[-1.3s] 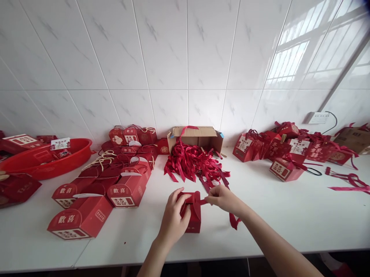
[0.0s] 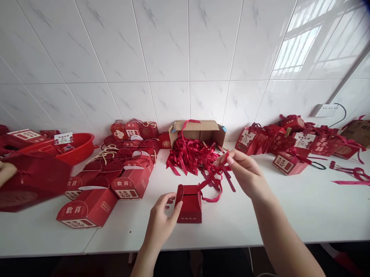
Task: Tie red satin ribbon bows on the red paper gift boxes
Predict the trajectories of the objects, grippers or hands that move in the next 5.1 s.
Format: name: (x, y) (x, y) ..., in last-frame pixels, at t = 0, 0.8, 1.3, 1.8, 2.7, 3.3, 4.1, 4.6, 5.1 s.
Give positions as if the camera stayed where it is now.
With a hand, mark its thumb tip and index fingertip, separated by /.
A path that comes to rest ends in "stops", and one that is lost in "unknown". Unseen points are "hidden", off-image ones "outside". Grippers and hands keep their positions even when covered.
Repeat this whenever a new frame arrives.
small square red gift box: (189, 205) (192, 208) (196, 209) (197, 208) stops
red satin ribbon: (213, 181) (194, 203) (197, 204) (197, 203) (203, 194) (206, 193) (204, 195) (197, 195) (198, 192)
left hand: (180, 204)/(178, 197) (177, 202)/(173, 196) (179, 203)/(176, 199) (181, 191)/(180, 200) (186, 192)/(185, 201) (180, 188)/(175, 196) (180, 194)/(177, 203) (186, 219)/(189, 217) (169, 200)/(169, 193)
right hand: (227, 158)/(224, 167) (182, 194)/(185, 203) (185, 194)/(187, 203) (188, 185)/(187, 195) (218, 199)/(211, 196) (212, 188)/(216, 192) (215, 194)/(224, 201) (217, 208)/(211, 208) (226, 197)/(225, 200)

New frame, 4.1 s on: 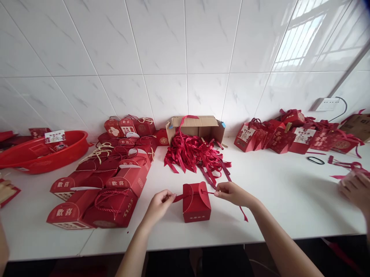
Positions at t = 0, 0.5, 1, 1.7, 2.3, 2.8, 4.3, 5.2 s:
red satin ribbon: (202, 193) (196, 193) (197, 191) (198, 191) (198, 193) (198, 195) (202, 205) (205, 164)
left hand: (178, 193)/(174, 202) (184, 218)/(187, 215) (167, 199)/(166, 192) (150, 188)/(149, 183) (175, 167)/(179, 167) (182, 164)/(184, 166) (180, 165)/(182, 161) (204, 169)/(204, 171)
right hand: (214, 192)/(223, 198) (216, 207)/(210, 206) (225, 195)/(224, 198) (227, 190)/(232, 175) (223, 167)/(222, 165) (221, 156)/(222, 161) (230, 156)/(229, 156) (215, 161)/(209, 160)

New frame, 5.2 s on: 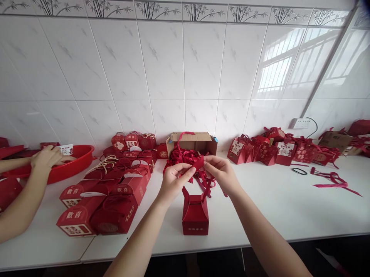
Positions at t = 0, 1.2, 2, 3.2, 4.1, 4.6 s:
red satin ribbon: (197, 165) (196, 176) (196, 179) (196, 182) (196, 204) (196, 206)
left hand: (196, 169)/(196, 171) (194, 171)/(194, 179) (195, 187)/(198, 178) (173, 193)/(174, 174) (172, 209)/(171, 202) (188, 204)/(189, 195)
right hand: (203, 162)/(200, 163) (204, 175)/(194, 181) (203, 175)/(196, 173) (225, 182)/(224, 189) (228, 205)/(226, 196) (206, 209)/(200, 199)

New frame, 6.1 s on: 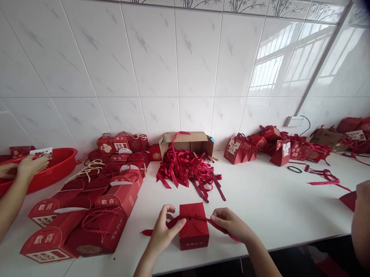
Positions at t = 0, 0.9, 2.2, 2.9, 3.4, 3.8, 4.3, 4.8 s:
small square red gift box: (193, 226) (193, 226) (193, 226) (193, 226) (193, 226) (193, 226) (191, 235) (189, 230)
red satin ribbon: (194, 218) (200, 208) (191, 215) (193, 203) (192, 209) (192, 208) (193, 210) (192, 215)
left hand: (183, 217)/(175, 213) (194, 205)/(188, 191) (174, 221)/(174, 223) (186, 187)/(184, 195) (189, 216)/(190, 217) (188, 216)/(188, 216) (188, 215)/(187, 217) (189, 216)/(192, 215)
right hand: (211, 215)/(219, 226) (202, 210)/(198, 200) (198, 208)/(197, 214) (194, 209)/(194, 221) (195, 209)/(199, 209) (194, 216)/(190, 212) (194, 215)/(193, 222) (193, 212)/(189, 220)

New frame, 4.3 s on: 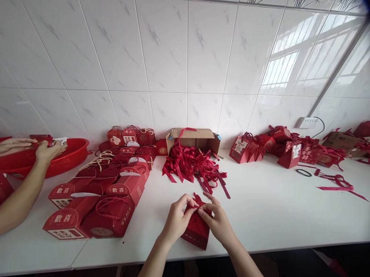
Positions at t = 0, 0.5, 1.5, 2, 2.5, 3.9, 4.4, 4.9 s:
red satin ribbon: (198, 203) (197, 208) (200, 215) (193, 216) stops
left hand: (193, 207)/(192, 209) (194, 209)/(197, 208) (188, 206)/(196, 208) (186, 205)/(193, 209) (184, 204)/(192, 208) (191, 212)/(188, 216) (194, 213)/(192, 217) (193, 207)/(187, 212)
right hand: (199, 208)/(198, 215) (198, 205)/(194, 212) (205, 213)/(201, 209) (198, 211)/(186, 212) (199, 210)/(186, 206) (197, 216)/(186, 221) (196, 217)/(187, 223) (196, 216)/(187, 224)

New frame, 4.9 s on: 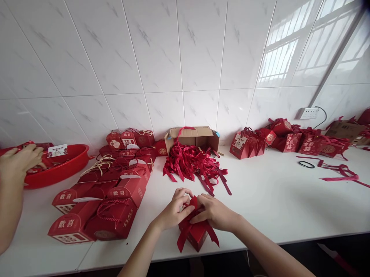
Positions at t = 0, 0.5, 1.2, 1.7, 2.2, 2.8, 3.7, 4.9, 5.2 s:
small square red gift box: (195, 227) (195, 226) (196, 224) (198, 226) (200, 225) (199, 226) (191, 234) (194, 230) (196, 230)
red satin ribbon: (194, 214) (199, 216) (200, 215) (202, 215) (203, 214) (201, 212) (195, 220) (197, 220) (198, 217)
left hand: (193, 206)/(187, 211) (198, 212)/(185, 212) (197, 210)/(184, 214) (199, 214)/(182, 212) (201, 212)/(186, 216) (200, 217)/(187, 217) (194, 218)/(182, 228) (197, 215)/(192, 214) (198, 218)/(193, 216)
right hand: (197, 215)/(189, 223) (202, 209)/(203, 212) (205, 207)/(207, 212) (208, 208)/(211, 211) (210, 206)/(215, 209) (210, 204)/(214, 207) (204, 210)/(210, 215) (201, 209)/(207, 213) (201, 205)/(210, 210)

